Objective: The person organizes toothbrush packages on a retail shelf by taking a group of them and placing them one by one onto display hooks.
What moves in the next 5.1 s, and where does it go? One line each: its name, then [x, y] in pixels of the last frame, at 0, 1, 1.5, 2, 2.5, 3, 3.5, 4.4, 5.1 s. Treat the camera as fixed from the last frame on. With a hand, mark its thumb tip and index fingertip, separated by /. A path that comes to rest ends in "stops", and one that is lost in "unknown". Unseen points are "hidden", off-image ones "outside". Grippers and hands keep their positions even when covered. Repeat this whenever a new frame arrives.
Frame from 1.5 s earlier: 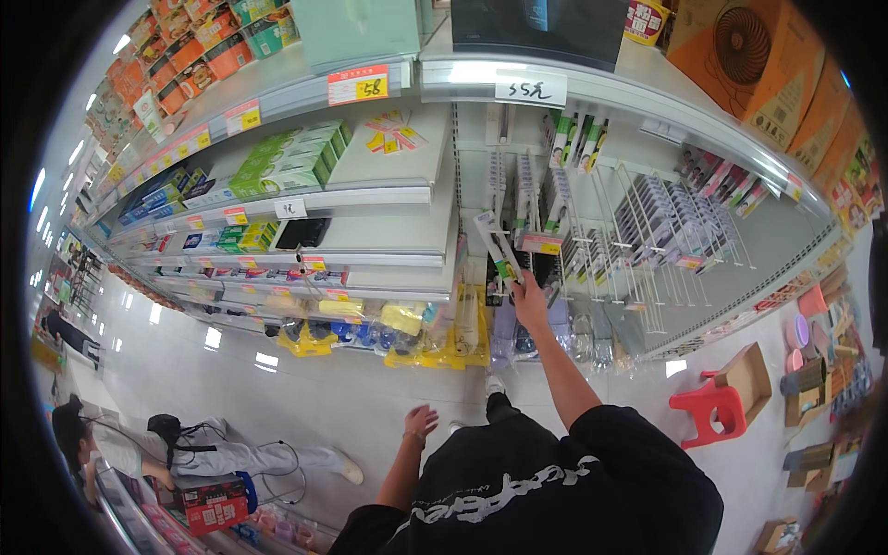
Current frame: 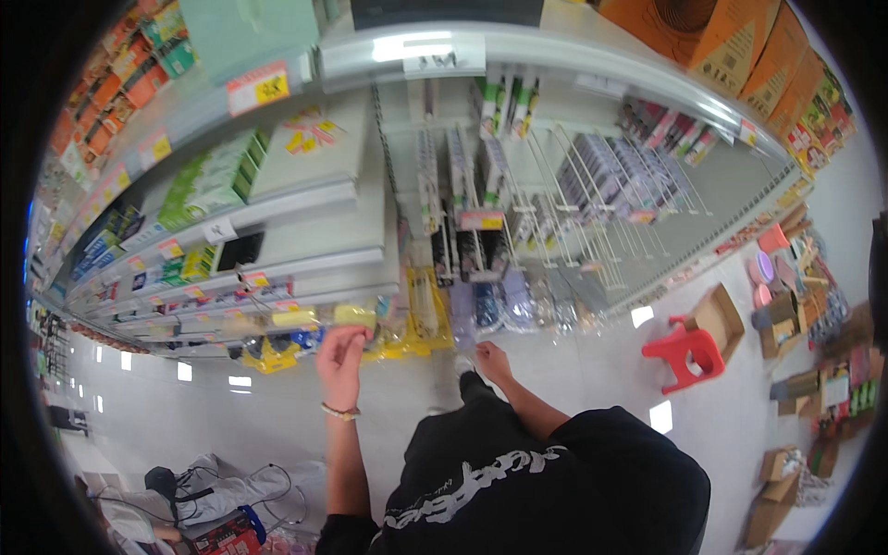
bunch of toothbrush packs: [493, 169] [493, 169] [493, 169] [493, 169] hidden hidden hidden [495, 198] [503, 207]
left hand: [361, 340]/[360, 329] [735, 211]/[713, 94] [536, 254]/[538, 249] [485, 229]/[467, 215] [477, 221]/[460, 205] [488, 215]/[473, 204] [478, 221]/[465, 204] [490, 241]/[474, 224] [510, 247]/[472, 209]
right hand: [481, 350]/[480, 345] [568, 370]/[565, 366] [566, 296]/[561, 296] [518, 192]/[513, 185] [501, 173]/[496, 170] [493, 168]/[490, 169] [482, 171]/[482, 172] [495, 175]/[487, 176] [502, 186]/[498, 183]

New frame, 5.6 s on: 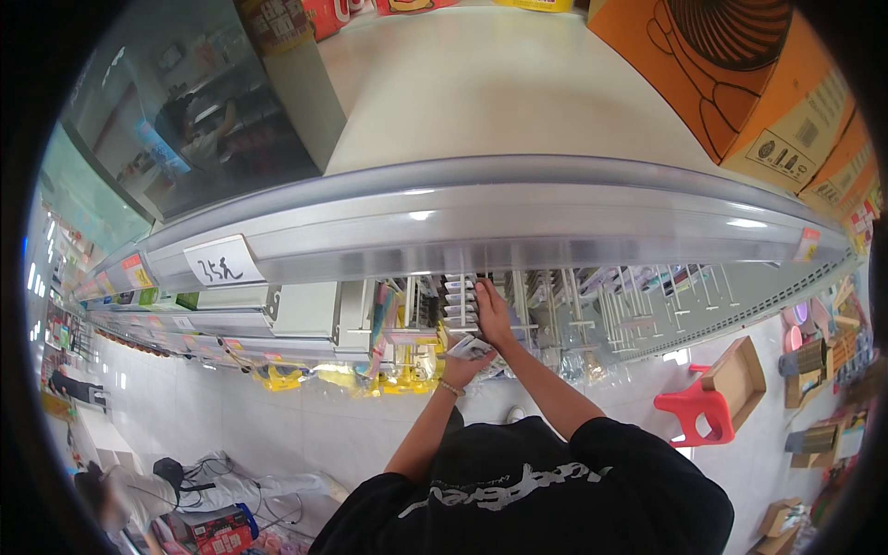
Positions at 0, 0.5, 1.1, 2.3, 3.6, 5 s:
bunch of toothbrush packs: [462, 316] [465, 335] [475, 374] [402, 423] [411, 413] [419, 403]
green and white toothbrush pack: hidden hidden hidden [370, 440] [444, 355] [459, 310]
left hand: [495, 355]/[485, 347] [491, 372]/[480, 352] [487, 391]/[481, 365] [402, 416]/[423, 406] [375, 400]/[414, 390] [379, 391]/[417, 374]
right hand: [479, 288]/[475, 285] [485, 318]/[484, 301] [485, 352]/[490, 320] [420, 414]/[423, 399] [477, 359]/[486, 339] [469, 332]/[476, 322]

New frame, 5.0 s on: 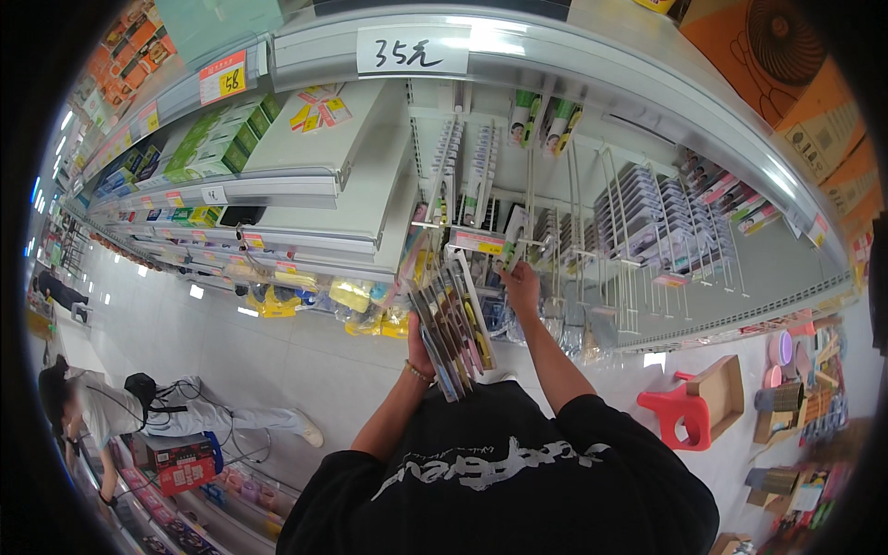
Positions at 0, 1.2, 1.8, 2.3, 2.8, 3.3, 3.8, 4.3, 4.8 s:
bunch of toothbrush packs: [451, 326] [438, 322] [455, 326] [443, 330] [452, 335] [436, 325] [436, 313] [435, 322] [422, 340]
green and white toothbrush pack: [515, 236] [511, 170] [511, 170] [511, 170] [511, 170] [511, 170] [511, 170] hidden hidden
green and yellow toothbrush pack: hidden hidden [481, 316] [525, 242] [529, 243] [519, 243] [522, 199] [526, 180] [513, 174]
left hand: [408, 310]/[450, 299] [399, 312]/[436, 300] [421, 311]/[459, 310] [406, 317]/[446, 310] [417, 318]/[455, 315] [401, 313]/[438, 306] [397, 299]/[433, 291] [395, 308]/[434, 300] [385, 328]/[422, 319]
right hand: [502, 272]/[509, 265] [494, 266]/[486, 268] [494, 343]/[492, 338] [551, 284]/[549, 279] [554, 283]/[554, 280] [526, 279]/[522, 277] [523, 229]/[519, 236] [530, 206]/[525, 223] [507, 282]/[500, 294]

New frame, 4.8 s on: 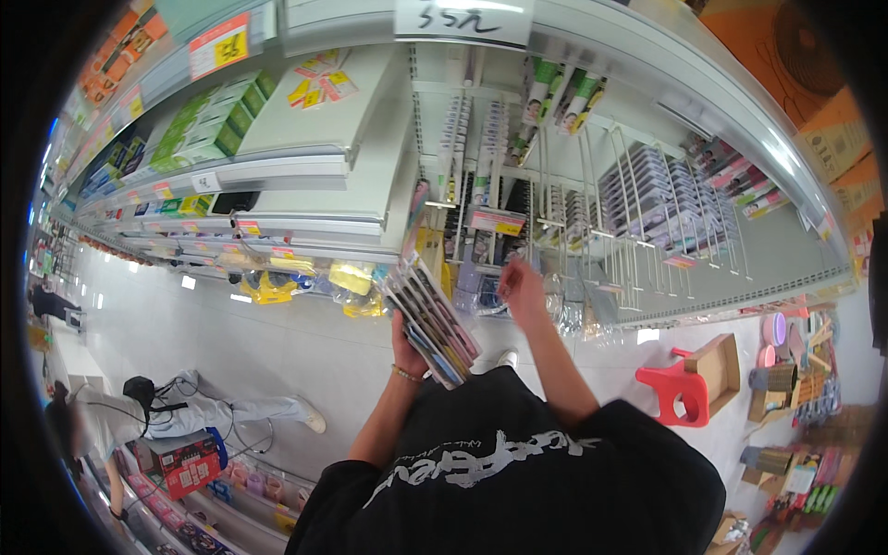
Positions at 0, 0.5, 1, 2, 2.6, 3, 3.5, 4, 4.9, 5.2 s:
bunch of toothbrush packs: [431, 322] [447, 313] [447, 315] [451, 317] [443, 317] [452, 324] [439, 337] [438, 333] [475, 329] [468, 336]
green and pink toothbrush pack: hidden hidden hidden hidden hidden [476, 318] [534, 236] [540, 226] [524, 167] [519, 173]
left hand: [392, 311]/[430, 300] [404, 295]/[447, 285] [405, 302]/[447, 291] [409, 304]/[452, 294] [408, 304]/[453, 296] [418, 306]/[457, 305] [409, 312]/[452, 310] [406, 310]/[451, 311] [439, 314]/[475, 301] [431, 323]/[466, 306]
right hand: [518, 260]/[510, 272] [668, 411]/[597, 533] [659, 437]/[573, 538] outside [462, 340]/[472, 337] [484, 339]/[487, 339] [553, 283]/[552, 282] [548, 259]/[544, 256] [528, 189]/[524, 194] [523, 188]/[522, 186]

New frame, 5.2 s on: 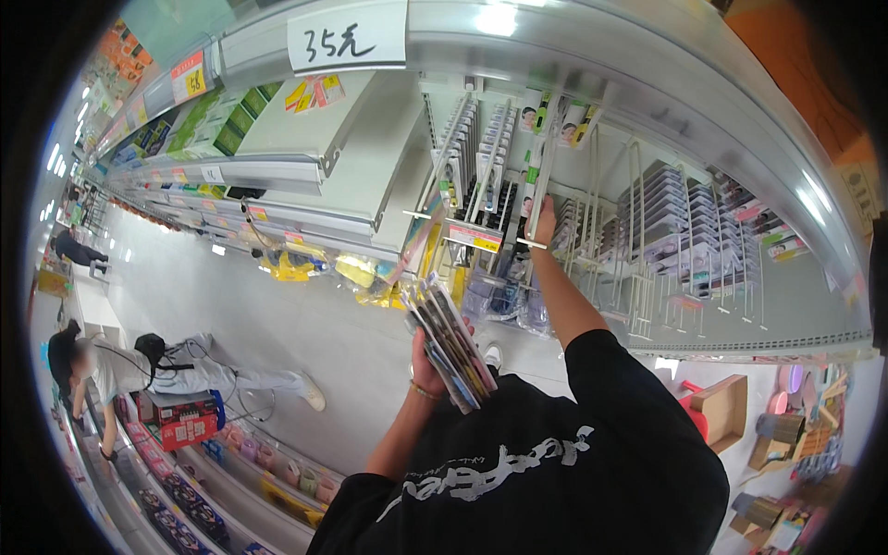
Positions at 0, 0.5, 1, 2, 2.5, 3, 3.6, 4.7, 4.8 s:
bunch of toothbrush packs: [451, 344] [422, 348] [420, 361] [421, 342] [434, 339] [414, 342] [425, 337] [396, 360] [400, 355]
green and pink toothbrush pack: [530, 183] [538, 159] [538, 159] [538, 159] hidden hidden hidden hidden hidden
green and pink toothbrush pack: hidden hidden [403, 364] [537, 246] [533, 213] [536, 179] [528, 167] stops
left hand: [416, 326]/[454, 314] [393, 323]/[432, 320] [405, 333]/[438, 340] [401, 312]/[431, 308] [409, 313]/[437, 305] [388, 321]/[415, 311] [411, 317]/[433, 317] [386, 330]/[401, 335] [391, 328]/[407, 333]
right hand: [537, 199]/[537, 197] [477, 309]/[472, 307] [455, 378]/[456, 374] [552, 285]/[556, 279] [538, 259]/[540, 259] [534, 207]/[535, 209] [450, 349]/[450, 346] [541, 276]/[549, 272] [540, 277]/[547, 272]

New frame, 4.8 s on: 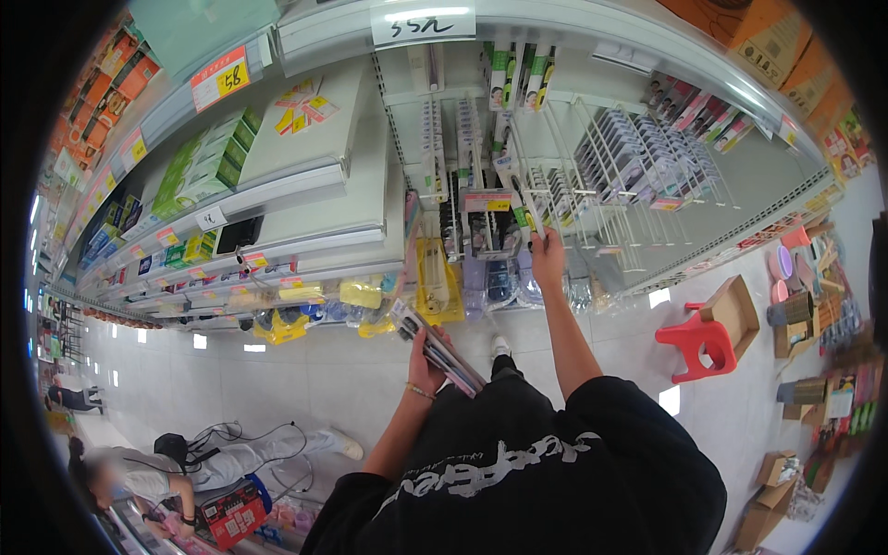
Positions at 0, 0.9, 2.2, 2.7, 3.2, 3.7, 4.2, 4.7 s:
bunch of toothbrush packs: [438, 351] [458, 332] [469, 322] [467, 308] [472, 333] [477, 320] [471, 307] [449, 309]
green and white toothbrush pack: [520, 208] [519, 178] [506, 147] [506, 147] [506, 147] hidden hidden hidden
green and white toothbrush pack: hidden hidden hidden [476, 286] [453, 306] [519, 219] [516, 196] [506, 168]
left hand: [421, 328]/[437, 328] [436, 313]/[453, 313] [472, 318]/[480, 321] [463, 330]/[468, 316] [469, 338]/[465, 322] [478, 333]/[475, 318] [471, 322]/[466, 307] [456, 324]/[450, 312]
right hand: [536, 235]/[540, 230] [526, 218]/[528, 216] [484, 357]/[496, 344] [490, 319]/[494, 316] [480, 336]/[487, 334] [532, 251]/[539, 257] [526, 227]/[530, 233] [510, 195]/[513, 199]

